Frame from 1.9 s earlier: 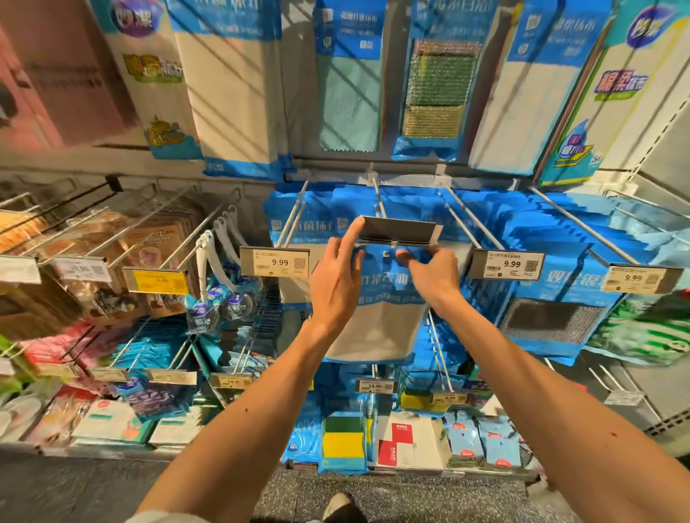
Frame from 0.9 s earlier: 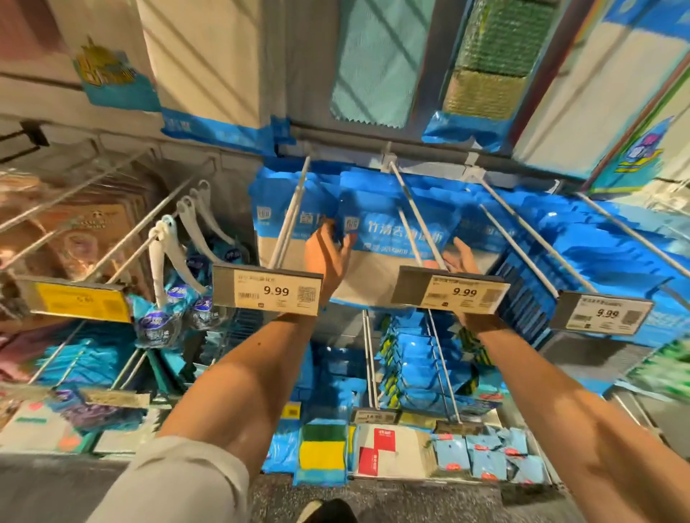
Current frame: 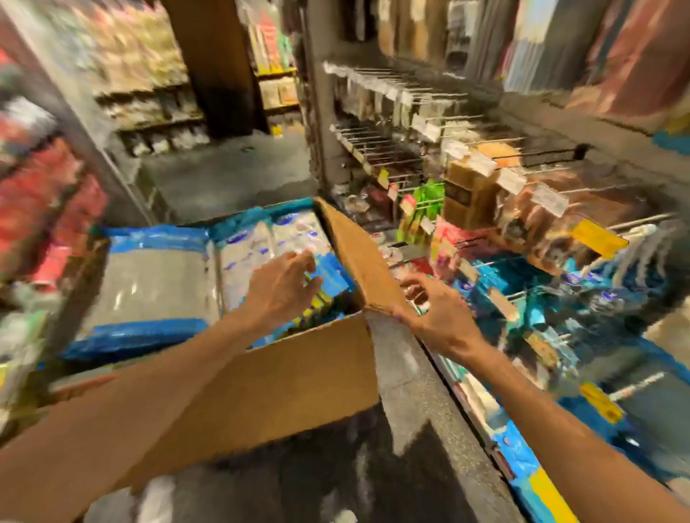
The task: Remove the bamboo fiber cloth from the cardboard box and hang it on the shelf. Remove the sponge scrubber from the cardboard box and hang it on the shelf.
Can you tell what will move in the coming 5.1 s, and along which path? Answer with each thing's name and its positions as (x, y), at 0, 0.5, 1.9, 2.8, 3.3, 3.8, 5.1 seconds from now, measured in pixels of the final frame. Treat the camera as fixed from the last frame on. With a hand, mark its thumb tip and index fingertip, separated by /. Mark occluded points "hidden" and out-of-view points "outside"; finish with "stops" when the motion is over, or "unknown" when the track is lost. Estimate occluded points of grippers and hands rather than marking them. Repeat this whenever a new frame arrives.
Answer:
long beige antibacterial cloth pack with blue ends: (149, 289) (129, 278) (159, 243) (465, 310) (594, 407) (616, 343) (678, 312)
yellow-green sponge scrubber pack: (318, 293) (289, 301) (277, 258) outside outside outside outside
left hand: (319, 278)/(310, 272) (177, 282)/(163, 280) (174, 205)/(175, 204) (498, 202)/(497, 217) (623, 305)/(625, 314) (681, 308)/(672, 317) outside
right hand: (386, 307)/(397, 289) (265, 277)/(288, 266) (256, 269)/(292, 227) outside outside outside outside

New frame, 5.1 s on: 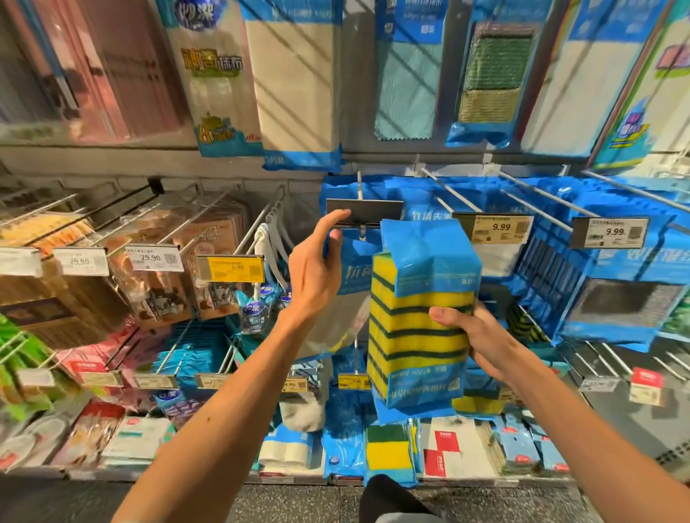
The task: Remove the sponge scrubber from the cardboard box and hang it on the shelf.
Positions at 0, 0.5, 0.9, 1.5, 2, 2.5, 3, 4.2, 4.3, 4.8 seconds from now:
long beige antibacterial cloth pack with blue ends: (347, 293) (350, 288) (354, 289) (353, 258) (354, 251) stops
yellow-green sponge scrubber pack: (423, 318) (417, 310) (415, 302) (421, 278) (435, 350) (630, 316) outside outside outside outside
hinged 9.99 price tag holder: (364, 210) (364, 211) (364, 227) stops
left hand: (332, 227)/(340, 210) (346, 241)/(339, 210) (342, 261)/(318, 241) (338, 232)/(321, 227) (394, 260)/(395, 272) (674, 202)/(677, 189) outside outside outside outside
right hand: (439, 324)/(422, 286) (420, 309)/(413, 282) (413, 306)/(406, 280) (409, 288)/(413, 262) (428, 347)/(434, 319) outside outside outside outside outside

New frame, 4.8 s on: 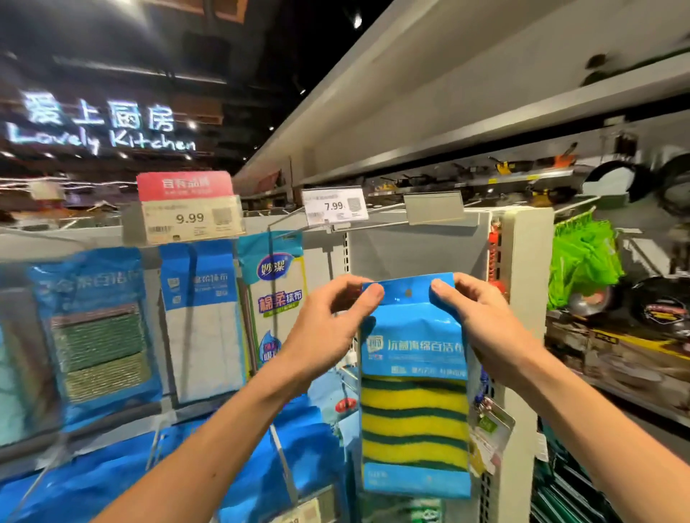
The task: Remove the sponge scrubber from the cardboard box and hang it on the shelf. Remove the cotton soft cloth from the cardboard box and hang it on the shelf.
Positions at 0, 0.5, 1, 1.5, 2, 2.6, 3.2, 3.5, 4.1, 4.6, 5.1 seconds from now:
yellow-green sponge scrubber pack: (414, 386) (414, 326) (416, 281) (417, 278) (385, 276) (342, 273) (337, 293) stops
blank gray hinged tag holder: (433, 206) (442, 203) (437, 180) (435, 176) (432, 210) stops
left hand: (380, 289)/(382, 292) (401, 245)/(415, 212) (398, 220)/(418, 178) (392, 217)/(415, 173) (374, 258)/(363, 233) (328, 254)/(324, 238) (308, 338)/(290, 337) outside unknown
right hand: (432, 283)/(420, 292) (436, 242)/(436, 249) (432, 207)/(432, 218) (428, 198)/(430, 210) (400, 254)/(421, 248) (348, 256)/(361, 242) (332, 339)/(341, 328) outside unknown

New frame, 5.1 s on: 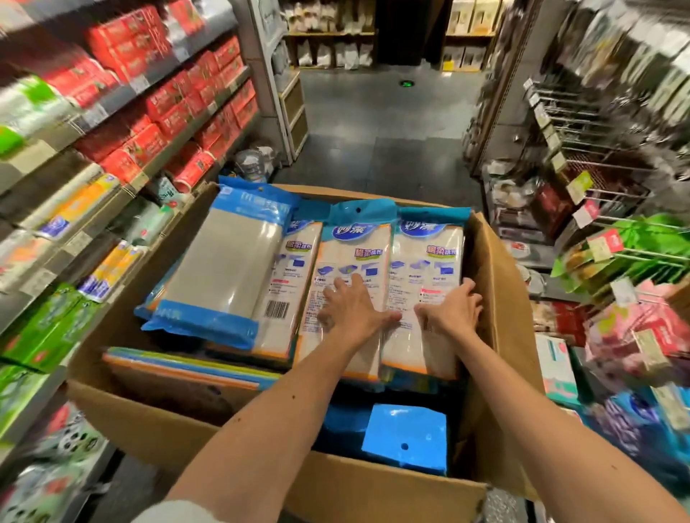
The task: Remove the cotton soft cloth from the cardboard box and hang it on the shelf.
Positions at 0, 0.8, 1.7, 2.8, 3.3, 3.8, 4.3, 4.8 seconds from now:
teal cotton soft cloth pack: (425, 291) (342, 298) (167, 435) hidden hidden hidden hidden hidden
teal cotton soft cloth pack: (347, 286) (282, 283) outside hidden hidden hidden hidden hidden
left hand: (399, 315)/(355, 278) (271, 287)/(284, 270) outside/(16, 333) unknown
right hand: (416, 310)/(463, 287) (316, 272)/(333, 264) (170, 334)/(185, 323) unknown

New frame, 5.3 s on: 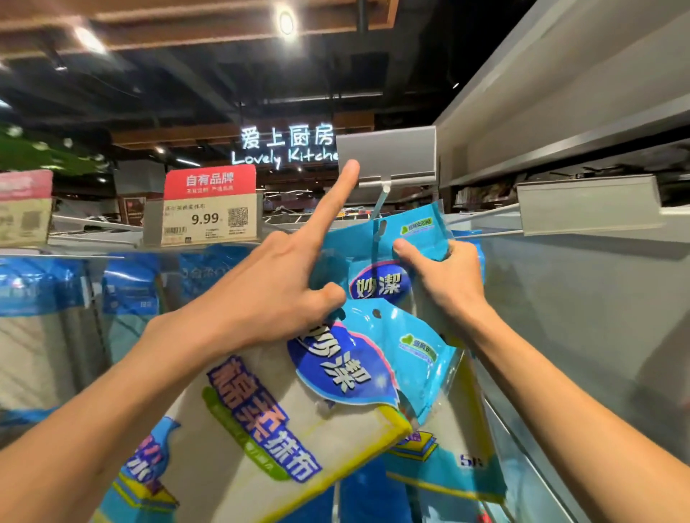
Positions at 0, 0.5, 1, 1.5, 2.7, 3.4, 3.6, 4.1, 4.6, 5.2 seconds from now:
teal cotton soft cloth pack: (431, 340) (401, 246) (401, 246) hidden hidden hidden hidden hidden hidden hidden
teal cotton soft cloth pack: (264, 415) (326, 412) (366, 380) (373, 370) (366, 320) hidden hidden hidden hidden hidden
white 7.99 hinged price tag holder: (386, 155) (392, 154) (397, 153) (356, 207) stops
left hand: (341, 286)/(362, 151) (367, 259)/(354, 145) (352, 218)/(342, 149) (345, 252)/(297, 181) (339, 284)/(309, 260) unknown
right hand: (393, 241)/(398, 252) (439, 308)/(419, 298) (400, 226)/(413, 223) (415, 243)/(446, 234) (395, 302)/(409, 294) unknown

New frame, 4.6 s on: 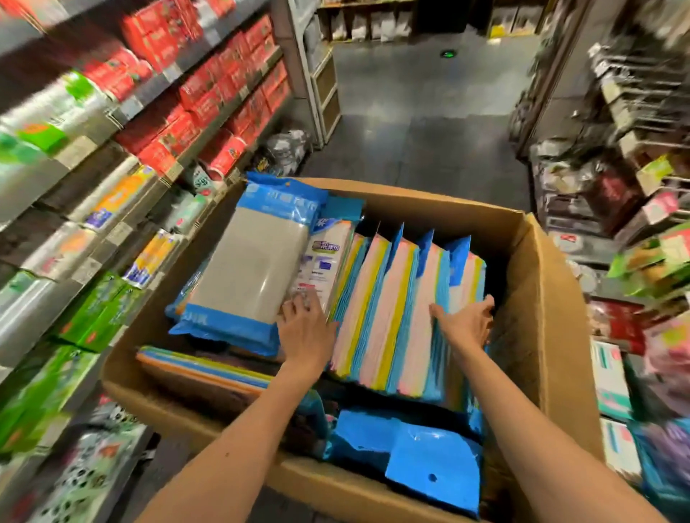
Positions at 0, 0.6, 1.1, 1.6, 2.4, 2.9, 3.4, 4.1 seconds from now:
teal cotton soft cloth pack: (326, 259) (352, 286) (338, 329) (242, 344) hidden hidden hidden hidden
pink-edged cloth stack with blue header card: (464, 307) (452, 315) (466, 317) (421, 370) hidden hidden hidden hidden
left hand: (337, 320)/(306, 288) (338, 293)/(339, 281) (285, 349)/(307, 324) (176, 341)/(220, 326) unknown
right hand: (434, 305)/(492, 298) (437, 306)/(464, 304) (445, 307)/(473, 297) (365, 395)/(416, 355) unknown

